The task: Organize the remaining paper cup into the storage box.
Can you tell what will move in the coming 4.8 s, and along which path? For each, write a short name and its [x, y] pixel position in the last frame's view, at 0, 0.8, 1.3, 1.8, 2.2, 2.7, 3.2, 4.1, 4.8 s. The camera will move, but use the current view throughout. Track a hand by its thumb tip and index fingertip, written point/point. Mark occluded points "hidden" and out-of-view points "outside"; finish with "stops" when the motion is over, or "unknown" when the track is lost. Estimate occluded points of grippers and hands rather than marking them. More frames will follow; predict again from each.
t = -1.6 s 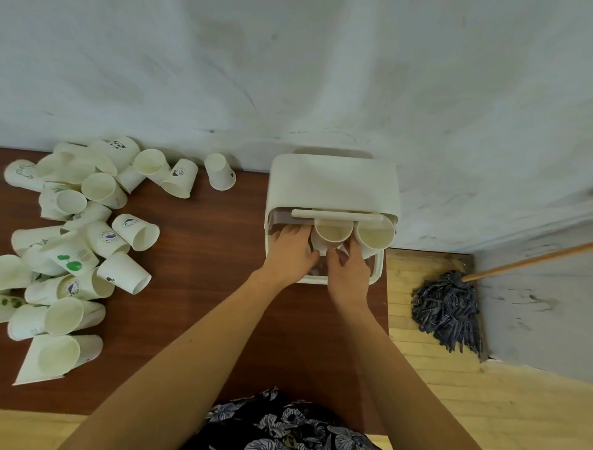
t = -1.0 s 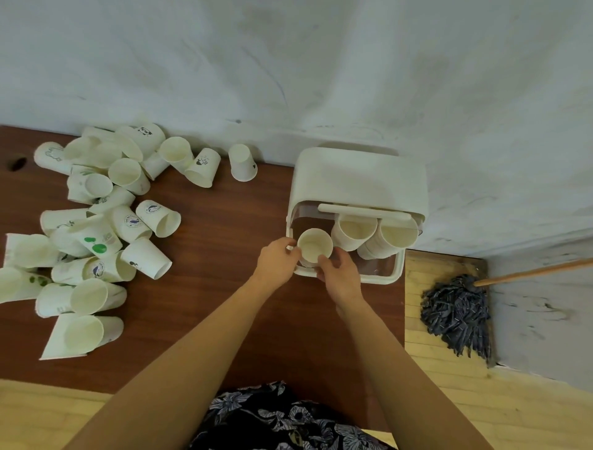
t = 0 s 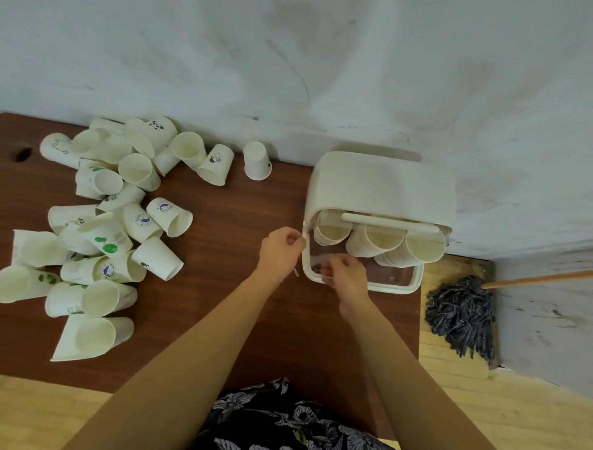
white paper cup with small dark print: [158, 258] [158, 258] [160, 241] [190, 246] [189, 256] [190, 253] [269, 255] [326, 258] [319, 262]
paper cup with blue round logo: [170, 216] [170, 216] [172, 211] [221, 222] [212, 238] [235, 247] [329, 270] [370, 261] [334, 255]
left hand: [301, 238]/[302, 237] [157, 258]/[151, 240] [159, 246]/[161, 240] [191, 263]/[198, 253] [184, 273]/[191, 262] [194, 265]/[199, 257] [271, 271]/[278, 261] [329, 273]/[333, 270] [309, 275]/[314, 266]
right hand: [330, 257]/[327, 257] [188, 241]/[190, 237] [169, 219]/[178, 218] [217, 235]/[222, 227] [204, 255]/[207, 246] [226, 267]/[227, 258] [324, 288]/[329, 277] [372, 284]/[371, 273] [332, 279]/[327, 276]

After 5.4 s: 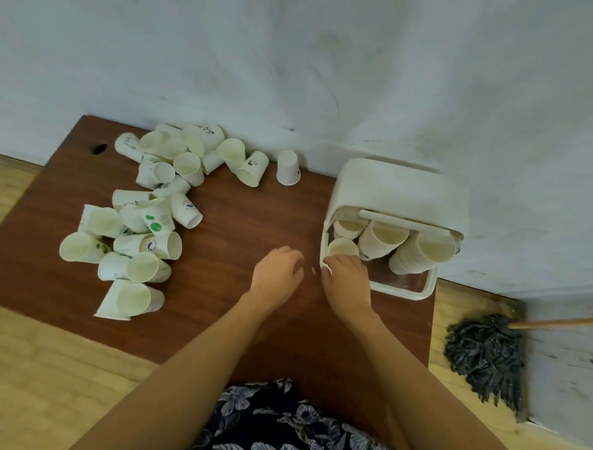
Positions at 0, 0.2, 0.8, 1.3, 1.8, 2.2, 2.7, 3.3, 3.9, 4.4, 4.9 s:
white paper cup with faint print: [148, 268] [148, 268] [151, 267] [151, 267] [178, 253] [263, 252] [336, 248] [345, 247] [338, 250] hidden hidden
paper cup with dark logo: [140, 299] [140, 299] [140, 299] [163, 294] [210, 272] [316, 267] [380, 267] [383, 255] [355, 247] [344, 251] [343, 251]
left hand: [302, 264]/[303, 257] [260, 263]/[261, 257] [127, 272]/[141, 263] [128, 285]/[142, 275] [164, 261]/[172, 257] [253, 266]/[260, 261] [337, 266]/[338, 262] [349, 262]/[352, 262] [325, 260]/[328, 254] [302, 256]/[307, 251] [204, 257]/[210, 255]
right hand: [325, 266]/[324, 262] [293, 273]/[289, 272] [157, 300]/[145, 292] [156, 311]/[156, 306] [195, 283]/[200, 278] [302, 289]/[305, 282] [373, 288]/[374, 278] [384, 278]/[385, 268] [352, 266]/[351, 261] [343, 266]/[343, 264] [241, 274]/[237, 269]

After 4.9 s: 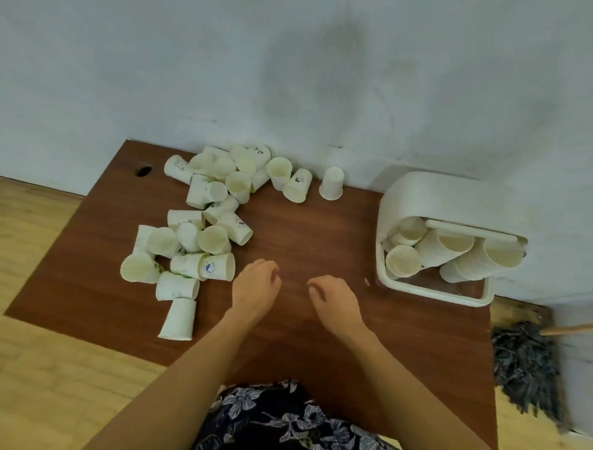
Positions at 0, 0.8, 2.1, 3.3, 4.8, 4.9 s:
paper cup with blue round logo: [217, 266] [216, 267] [318, 263] [452, 265] [407, 262] [407, 262]
paper cup with green print: [186, 265] hidden [275, 235] [403, 256] hidden hidden
left hand: [275, 272]/[278, 269] [185, 272]/[204, 248] [268, 244]/[267, 242] [409, 270]/[408, 272] [233, 251]/[236, 249] [209, 246]/[213, 241]
right hand: [313, 287]/[307, 282] [219, 271]/[226, 267] [315, 269]/[318, 262] [456, 278]/[460, 269] [278, 260]/[276, 255] [263, 254]/[265, 248]

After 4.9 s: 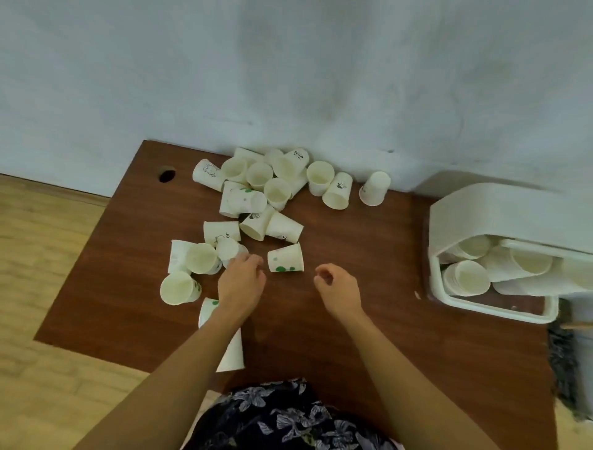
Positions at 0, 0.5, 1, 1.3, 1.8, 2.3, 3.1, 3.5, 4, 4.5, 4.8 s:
paper cup with green leaf spots: [285, 259] [282, 261] [308, 257] [360, 258] [452, 267] [565, 302] [541, 282] [495, 274] [476, 279] [471, 282] [471, 282]
paper cup with small black drawing: [232, 251] [248, 262] [271, 250] [319, 267] [410, 297] [493, 273] [478, 272] [475, 282] hidden hidden hidden
left hand: [259, 268]/[261, 261] [242, 264]/[242, 241] [266, 252]/[253, 238] [310, 265]/[303, 225] [413, 296]/[409, 289] [491, 295]/[489, 286] [483, 288]/[477, 284] [468, 287]/[465, 279] [430, 292]/[427, 285] [317, 304]/[317, 298] [222, 311]/[222, 297]
right hand: [318, 275]/[317, 267] [288, 267]/[297, 256] [319, 264]/[324, 257] [353, 272]/[357, 261] [456, 296]/[459, 286] [564, 326]/[575, 319] [545, 307]/[552, 298] [504, 293]/[499, 289] [480, 289]/[474, 288] [344, 320]/[337, 317] [259, 342]/[258, 328]

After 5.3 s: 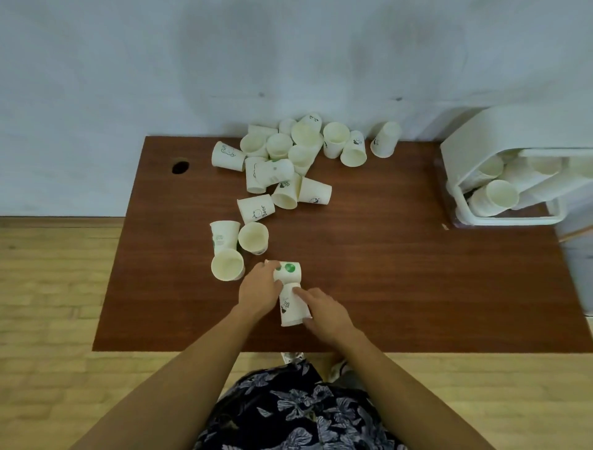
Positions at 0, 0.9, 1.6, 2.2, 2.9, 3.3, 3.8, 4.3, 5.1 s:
paper cup with green leaves: [286, 272] [396, 212] [537, 180] [523, 180] [513, 196] hidden hidden hidden hidden
white paper cup with black print: [294, 305] [413, 248] [591, 198] [585, 176] [529, 185] [499, 191] stops
paper cup with olive green spots: [228, 265] [228, 265] [228, 265] [228, 265] [228, 265] [228, 265] [228, 265] [228, 265] [236, 243]
left hand: [278, 279]/[278, 263] [392, 218]/[401, 209] [533, 195]/[536, 190] [522, 193]/[526, 192] [499, 198]/[500, 194] [489, 198]/[486, 194] [414, 206]/[413, 203] [252, 252]/[242, 243] [237, 238]/[235, 241]
right hand: [307, 318]/[296, 289] [435, 260]/[432, 251] outside outside [564, 188]/[560, 182] [524, 194]/[521, 189] [459, 205]/[455, 203] [317, 229]/[313, 228] [272, 243]/[264, 241]

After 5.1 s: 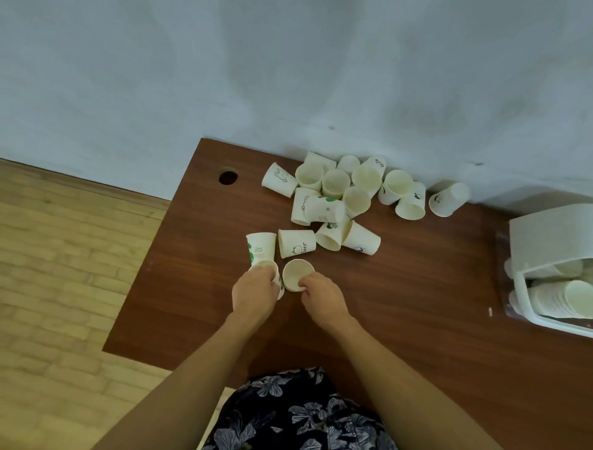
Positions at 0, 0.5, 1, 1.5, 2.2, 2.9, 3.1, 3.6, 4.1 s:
paper cup with olive green spots: [269, 276] [354, 262] [504, 283] outside [558, 291] hidden hidden hidden hidden
paper cup with dark blue logo: [297, 276] [404, 272] [558, 315] outside outside [592, 296] [578, 298] stops
left hand: [273, 277]/[271, 281] [362, 268]/[362, 264] [531, 299]/[527, 295] outside outside [580, 306]/[578, 301] [569, 307]/[568, 302] [443, 279]/[441, 274] [335, 213]/[319, 199]
right hand: [308, 290]/[299, 284] [404, 288]/[402, 281] [571, 337]/[574, 329] outside outside outside outside/[581, 321] [501, 290]/[492, 276] [383, 250]/[377, 234]

